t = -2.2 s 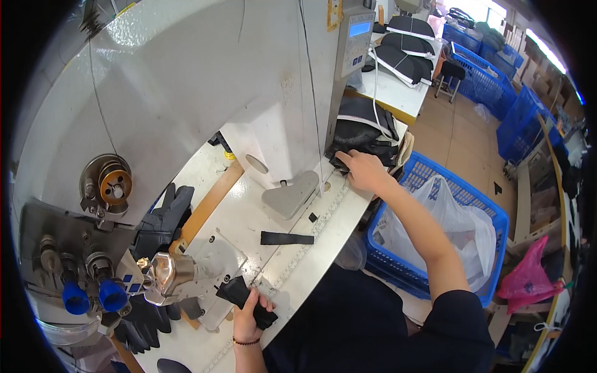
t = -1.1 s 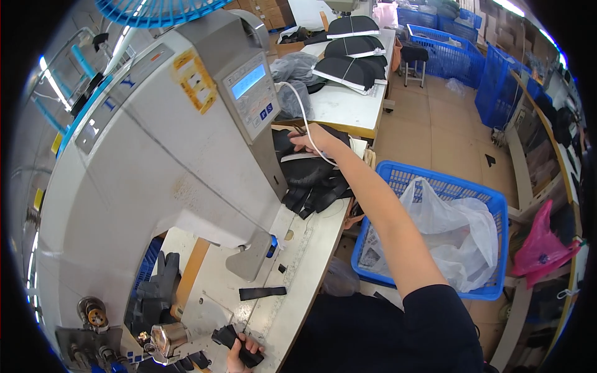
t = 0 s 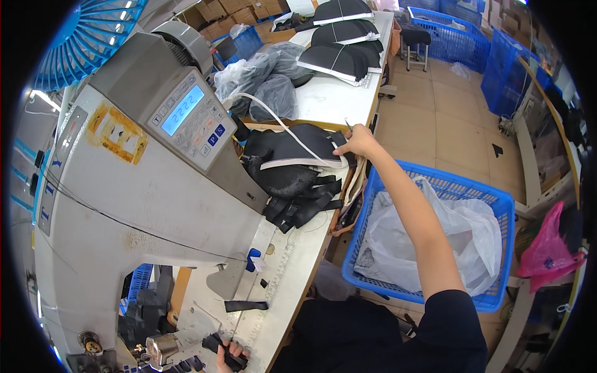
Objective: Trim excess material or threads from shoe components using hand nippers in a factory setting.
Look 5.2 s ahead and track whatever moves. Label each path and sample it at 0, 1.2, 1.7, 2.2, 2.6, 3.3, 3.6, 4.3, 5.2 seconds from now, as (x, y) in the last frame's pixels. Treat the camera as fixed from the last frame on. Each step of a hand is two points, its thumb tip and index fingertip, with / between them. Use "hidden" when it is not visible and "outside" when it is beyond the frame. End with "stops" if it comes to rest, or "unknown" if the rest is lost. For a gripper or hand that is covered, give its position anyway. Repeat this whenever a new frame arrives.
hand nippers: (349, 129) (345, 90) (320, 133) (297, 96) (287, 85) hidden hidden hidden (309, 102)
black strip: (341, 147) (327, 95) (320, 88) stops
stack of black pieces with white edge: (298, 149) (298, 149) (302, 152) (277, 126) (255, 105) (257, 149) stops
black shoe uppers: (287, 179) (287, 179) (287, 179) (287, 179) (287, 179) (287, 179) (289, 160) (292, 149) (289, 142)
right hand: (340, 152)/(350, 138) (330, 108)/(342, 106) (313, 154)/(320, 134) (283, 109)/(295, 111) (271, 84)/(276, 94) (316, 98)/(332, 89) (323, 145)/(306, 127) (314, 114)/(312, 112) (305, 110)/(311, 102)

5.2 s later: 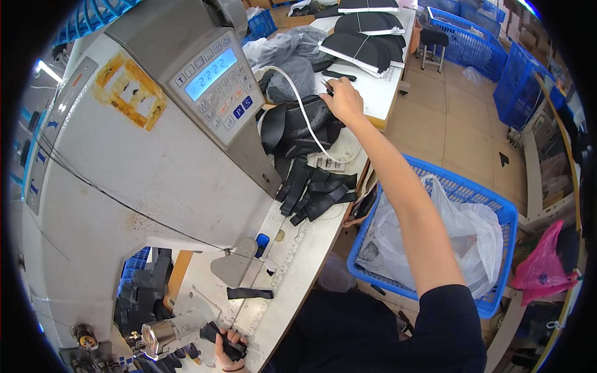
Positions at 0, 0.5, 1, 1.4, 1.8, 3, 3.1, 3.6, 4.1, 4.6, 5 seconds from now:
bundle of black strips: (223, 340) (223, 342) (225, 340) (229, 346) hidden (234, 347) (233, 347) (232, 351) (233, 353) stops
hand nippers: (328, 88) (301, 170) hidden hidden hidden (319, 203) (311, 199) stops
black strip: hidden hidden hidden hidden hidden (294, 234) (294, 234) (283, 251) (261, 317) (249, 331) (244, 324)
left hand: (217, 336)/(222, 332) (217, 336)/(223, 332) (229, 334)/(231, 330) (235, 339)/(236, 337) unknown
right hand: (325, 95)/(331, 89) (307, 185)/(301, 167) (301, 212)/(297, 192) (296, 223)/(295, 201) (297, 211)/(287, 206) (312, 213)/(316, 198) (311, 203)/(311, 189) (313, 243)/(296, 240) (294, 310)/(269, 311) (278, 327)/(254, 327) (262, 351)/(258, 350)

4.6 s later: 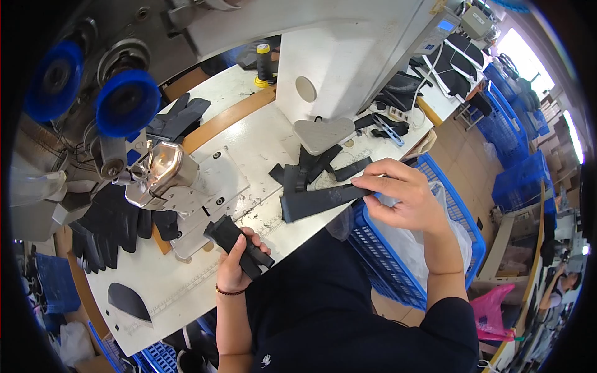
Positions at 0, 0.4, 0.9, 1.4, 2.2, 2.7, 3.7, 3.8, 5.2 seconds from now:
bundle of black strips: (239, 246) (242, 247) (240, 253) (236, 252) (233, 247) (235, 247) (229, 253) (229, 253) (237, 247)
black strip: (324, 200) (285, 205) (264, 239) hidden hidden hidden hidden hidden hidden
black strip: (291, 182) (291, 182) (291, 182) (291, 182) (290, 190) (281, 191) hidden hidden hidden
black strip: hidden hidden hidden (306, 161) (306, 161) (306, 161) (306, 161) (306, 161) (334, 157)
left hand: (242, 237)/(251, 232) (246, 238)/(263, 222) (247, 244)/(264, 224) (234, 244)/(253, 237) (237, 237)/(245, 231) (239, 238)/(247, 231) (222, 241)/(235, 240) (220, 240)/(234, 240) (234, 236)/(245, 228)
right hand: (373, 198)/(362, 184) (303, 241)/(290, 242) (291, 261)/(287, 263) (291, 240)/(295, 238) (288, 222)/(294, 204) (327, 193)/(314, 191) (289, 252)/(287, 236) (303, 229)/(304, 214) (320, 160)/(327, 148)

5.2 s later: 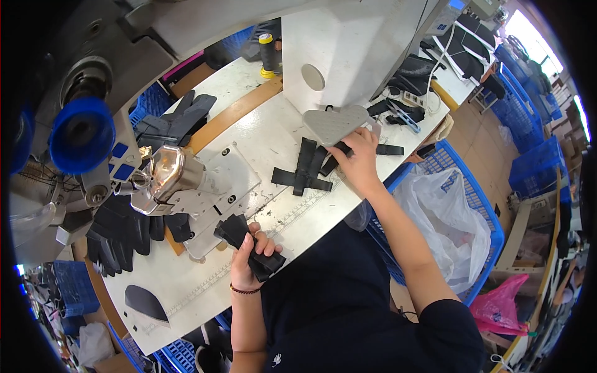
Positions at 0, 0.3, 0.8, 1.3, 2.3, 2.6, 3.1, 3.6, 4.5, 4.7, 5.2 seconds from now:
bundle of black strips: (249, 246) (250, 246) (248, 252) (242, 251) (244, 252) (246, 253) (246, 253) hidden hidden (246, 254) (258, 261)
black strip: (347, 147) (352, 159) (271, 221) hidden hidden hidden hidden hidden hidden hidden hidden
black strip: (304, 166) (304, 166) (304, 166) (304, 166) (289, 188) (281, 202) (281, 206) (278, 209) (280, 211) (276, 239) (289, 241)
left hand: (246, 235)/(257, 227) (253, 240)/(259, 228) (259, 251)/(263, 228) (237, 240)/(252, 248) (251, 244)/(256, 231) stops
right hand: (332, 151)/(339, 138) (362, 169)/(367, 162) (306, 239)/(302, 218) (293, 216)/(298, 195) (318, 213)/(308, 210) (310, 229)/(304, 219) (313, 232)/(305, 227) (313, 233)/(303, 231) (314, 234)/(304, 232) (314, 234)/(303, 226) (294, 214)/(287, 207)

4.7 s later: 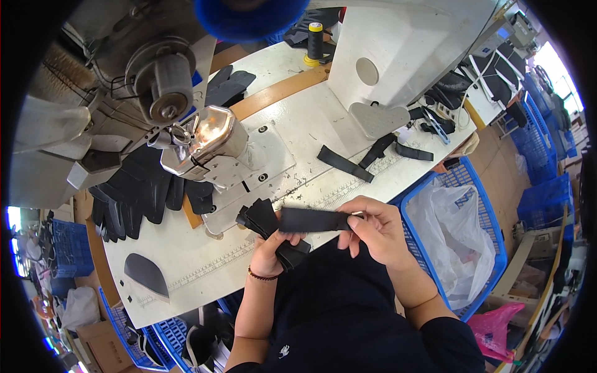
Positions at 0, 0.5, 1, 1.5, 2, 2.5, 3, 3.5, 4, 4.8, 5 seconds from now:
bundle of black strips: (272, 234) (284, 243) (283, 246) (273, 238) (275, 240) (272, 243) (271, 244) (265, 232) stops
black strip: (317, 220) (325, 226) (325, 228) (302, 226) (303, 224) (300, 228) (301, 230) (318, 188) stops
left hand: (285, 229)/(291, 213) (305, 247)/(309, 235) (313, 258)/(307, 255) (286, 231)/(291, 222) (288, 231)/(282, 232) (283, 239)/(294, 214) (281, 245)/(293, 207) (267, 224)/(272, 193) (266, 223)/(272, 195) (270, 226)/(276, 199) (271, 226)/(277, 200)
right hand: (352, 222)/(342, 212) (335, 199)/(327, 191) (332, 198)/(325, 190) (331, 263)/(327, 257) (331, 266)/(328, 261) (330, 268)/(329, 263) (330, 267)/(328, 262) (371, 182)/(375, 167) (372, 200)/(351, 196) (369, 211)/(344, 205) (365, 214)/(346, 207)

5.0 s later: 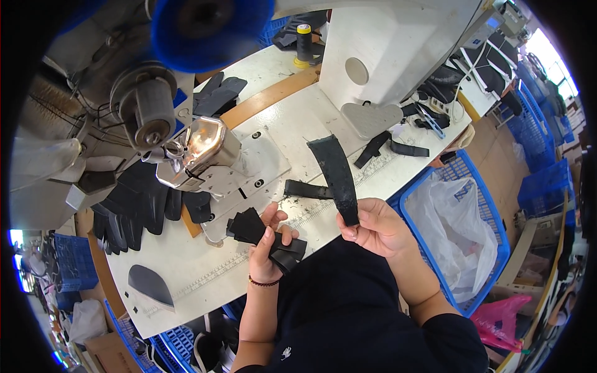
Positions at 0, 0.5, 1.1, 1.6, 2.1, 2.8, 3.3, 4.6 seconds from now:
black strip: (337, 178) (310, 186) (332, 165) stops
black strip: hidden hidden hidden (274, 220) (289, 218) (292, 220) (277, 218) (281, 211)
left hand: (268, 232)/(273, 205) (273, 233)/(278, 206) (264, 227)/(277, 200) (275, 230)/(279, 205) (279, 231)/(287, 213) (281, 235)/(287, 213) (280, 231)/(285, 206) (276, 234)/(286, 207)
right hand: (362, 216)/(342, 210) (347, 217)/(356, 206) (313, 265)/(312, 222) (315, 258)/(307, 237) (329, 230)/(319, 222) (344, 236)/(333, 226) (322, 246)/(315, 241) (321, 246)/(319, 243)

